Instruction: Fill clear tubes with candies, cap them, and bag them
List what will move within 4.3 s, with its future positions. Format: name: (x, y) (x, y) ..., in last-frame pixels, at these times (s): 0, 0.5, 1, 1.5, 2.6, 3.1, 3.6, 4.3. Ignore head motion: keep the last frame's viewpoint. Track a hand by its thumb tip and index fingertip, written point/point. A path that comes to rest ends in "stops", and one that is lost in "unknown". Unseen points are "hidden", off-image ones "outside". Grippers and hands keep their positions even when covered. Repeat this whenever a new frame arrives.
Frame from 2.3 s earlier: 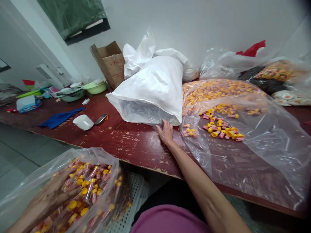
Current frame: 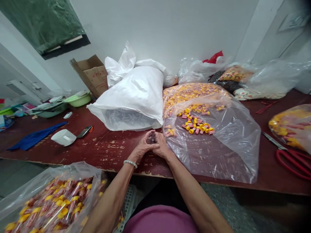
bunch of clear plastic tubes: (151, 138) (154, 145) (148, 142) (153, 145) stops
pink candy with yellow cap: hidden hidden hidden (181, 132) (158, 147) stops
pink candy with yellow cap: hidden hidden hidden hidden hidden (166, 131) (163, 135) (160, 140)
left hand: (158, 145)/(156, 131) (161, 150)/(158, 137) (156, 145)/(154, 134) (163, 151)/(160, 140) (162, 151)/(159, 139) (163, 151)/(160, 140) (162, 153)/(162, 142) (163, 152)/(159, 141)
right hand: (151, 144)/(151, 135) (152, 160)/(156, 136) (201, 128)/(199, 122) (182, 133)/(183, 129) (196, 133)/(199, 132) (168, 138)/(165, 136) (159, 137)/(156, 134) (182, 135)/(174, 132)

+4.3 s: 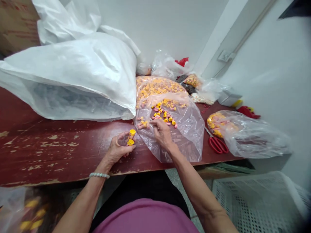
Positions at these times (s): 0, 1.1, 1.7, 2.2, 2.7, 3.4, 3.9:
pink candy with yellow cap: hidden hidden hidden hidden (165, 113) (126, 133) (129, 133)
right hand: (155, 128)/(149, 125) (175, 124)/(176, 125) (244, 138)/(246, 140) (233, 141)/(235, 137) (166, 120)/(161, 117) (129, 136)/(126, 134) (158, 122)/(157, 117)

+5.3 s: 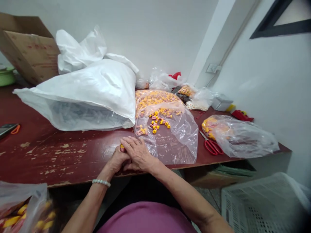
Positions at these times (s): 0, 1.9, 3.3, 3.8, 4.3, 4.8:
right hand: (123, 166)/(121, 142) (154, 117)/(152, 116) unknown

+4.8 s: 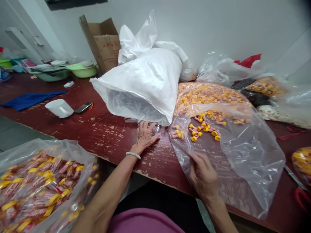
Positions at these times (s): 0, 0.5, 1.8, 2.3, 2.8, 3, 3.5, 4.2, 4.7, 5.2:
bunch of clear plastic tubes: (152, 131) (142, 140) (135, 150) (138, 150) (138, 151) (140, 145) (148, 154) (145, 146) (152, 149) (150, 151)
left hand: (159, 133)/(156, 125) (135, 132)/(135, 126) (130, 152)/(131, 145) (134, 155)/(135, 151) (131, 145)/(133, 143) (140, 147)/(144, 139) (143, 159)/(149, 150) (153, 153)/(152, 140) (154, 154)/(157, 144) (156, 156)/(157, 147)
right hand: (192, 160)/(187, 152) (159, 135)/(155, 127) (141, 153)/(139, 149) (145, 153)/(142, 147) (146, 154)/(144, 149) (147, 153)/(143, 147) (159, 143)/(155, 135) (153, 147)/(151, 144) (202, 136)/(197, 132) (196, 135)/(195, 132)

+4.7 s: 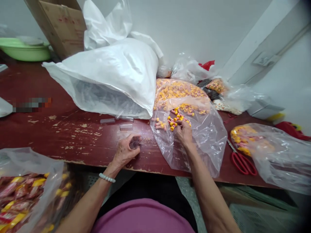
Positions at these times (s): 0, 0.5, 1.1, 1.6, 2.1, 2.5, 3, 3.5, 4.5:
bunch of clear plastic tubes: (135, 142) (134, 144) (141, 148) (140, 144) (141, 143) (141, 144) (140, 144) (139, 142) (143, 146)
pink candy with yellow cap: hidden (173, 122) (149, 144) (146, 140) (147, 140) (147, 141) (147, 141) (145, 138) (149, 141)
pink candy with yellow cap: hidden hidden hidden (172, 125) (161, 138) (145, 146) (143, 146) (141, 141) (145, 146)
left hand: (137, 147)/(140, 137) (140, 148)/(140, 140) (144, 155)/(148, 147) (145, 149)/(145, 143) (145, 150)/(145, 144) (146, 151)/(145, 144) (146, 153)/(145, 144) (147, 149)/(143, 140) (148, 152)/(147, 143)
right hand: (178, 125)/(174, 122) (174, 124)/(173, 122) (159, 147)/(152, 138) (172, 130)/(171, 125) (164, 139)/(159, 135) (154, 146)/(150, 137) (152, 152)/(148, 138) (155, 145)/(154, 133) (179, 131)/(180, 127)

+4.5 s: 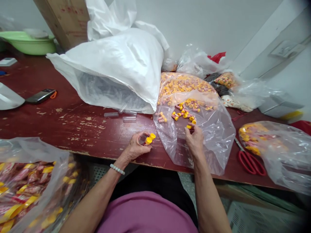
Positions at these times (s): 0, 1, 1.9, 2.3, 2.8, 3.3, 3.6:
pink candy with yellow cap: (190, 127) (144, 135) (146, 132) (144, 132) (147, 133) stops
pink candy with yellow cap: hidden hidden hidden (186, 127) (158, 132) (143, 138) (145, 137)
right hand: (184, 127)/(185, 122) (148, 141)/(146, 131) (200, 122)/(198, 116) (186, 127)/(188, 127) (166, 135)/(161, 128) (153, 144)/(143, 132) (157, 146)/(148, 129)

